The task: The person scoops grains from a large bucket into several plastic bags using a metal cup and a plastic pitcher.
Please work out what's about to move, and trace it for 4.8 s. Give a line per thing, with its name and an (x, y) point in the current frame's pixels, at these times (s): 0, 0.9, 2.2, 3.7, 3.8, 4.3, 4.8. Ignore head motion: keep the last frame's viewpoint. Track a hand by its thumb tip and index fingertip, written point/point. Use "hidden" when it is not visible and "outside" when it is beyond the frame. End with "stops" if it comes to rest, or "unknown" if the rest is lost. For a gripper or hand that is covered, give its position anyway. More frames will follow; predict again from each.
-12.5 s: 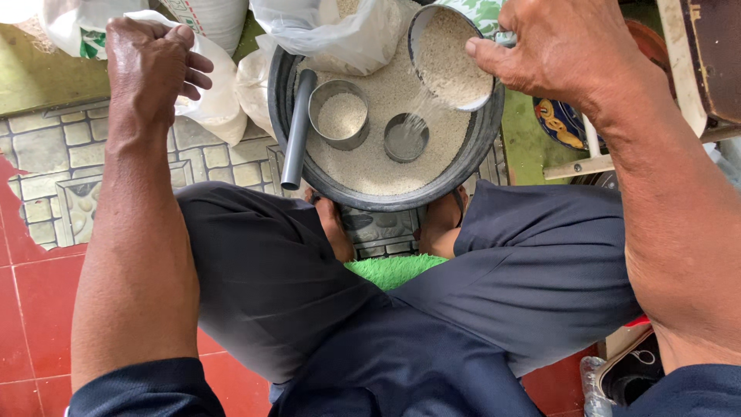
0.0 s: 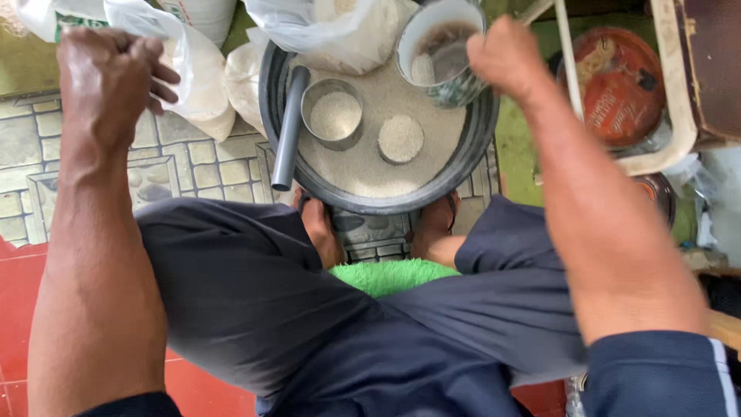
gray plastic pipe: (289, 129) (292, 117) (409, 159) (400, 136) (404, 132) (389, 104) (226, 47)
left hand: (153, 44)/(171, 64) (301, 153)/(271, 155) (367, 184)/(368, 163) (371, 175)/(361, 168) (374, 174)/(362, 169) (355, 164)/(344, 155) (255, 96)/(246, 93)
right hand: (480, 39)/(490, 59) (456, 50)/(466, 75) (454, 146)/(464, 146) (440, 104)/(445, 108) (437, 97)/(437, 103) (422, 83)/(440, 55) (424, 83)/(435, 59)

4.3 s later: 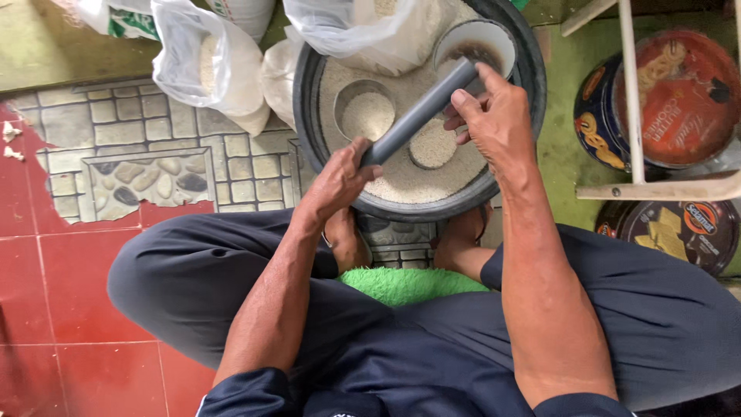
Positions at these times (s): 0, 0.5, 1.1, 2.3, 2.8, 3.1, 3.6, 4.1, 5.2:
gray plastic pipe: (419, 114) (259, 50) (282, 68) (265, 99) stops
small metal measuring cup: (432, 145) (432, 145) (432, 145) (454, 129) (439, 135) (436, 137) (444, 134) (455, 123) (459, 83)
wide metal measuring cup: (365, 112) (365, 112) (365, 112) (391, 131) (379, 137) stops
left hand: (380, 172)/(369, 162) (285, 99)/(277, 95) (288, 111)/(275, 98) (367, 135)/(367, 122) (407, 97)/(423, 114) (421, 107)/(425, 120) (423, 112)/(428, 119) (372, 105)/(388, 115) (277, 41)/(274, 78)
right hand: (456, 94)/(478, 64) (458, 94)/(472, 67) (418, 167)/(450, 122) (435, 159)/(471, 99) (423, 168)/(457, 90) (420, 176)/(468, 94) (477, 124)/(462, 116) (476, 109)/(486, 102) (460, 67)/(504, 33)

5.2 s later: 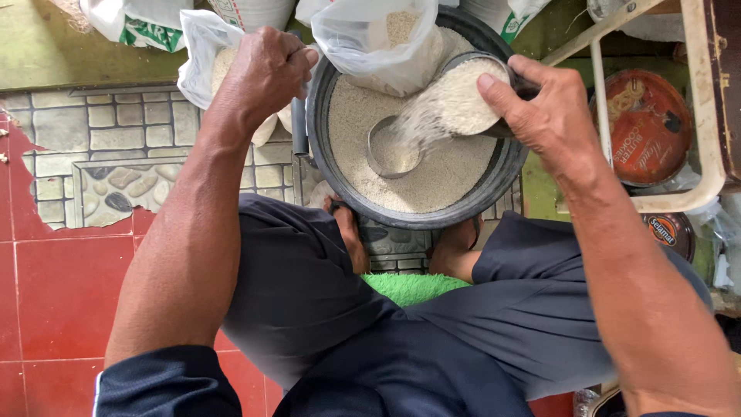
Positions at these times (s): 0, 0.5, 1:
small metal measuring cup: (477, 96) (492, 86) (488, 72)
right hand: (482, 83)/(513, 58) (498, 69)/(530, 36) (483, 59)/(517, 22)

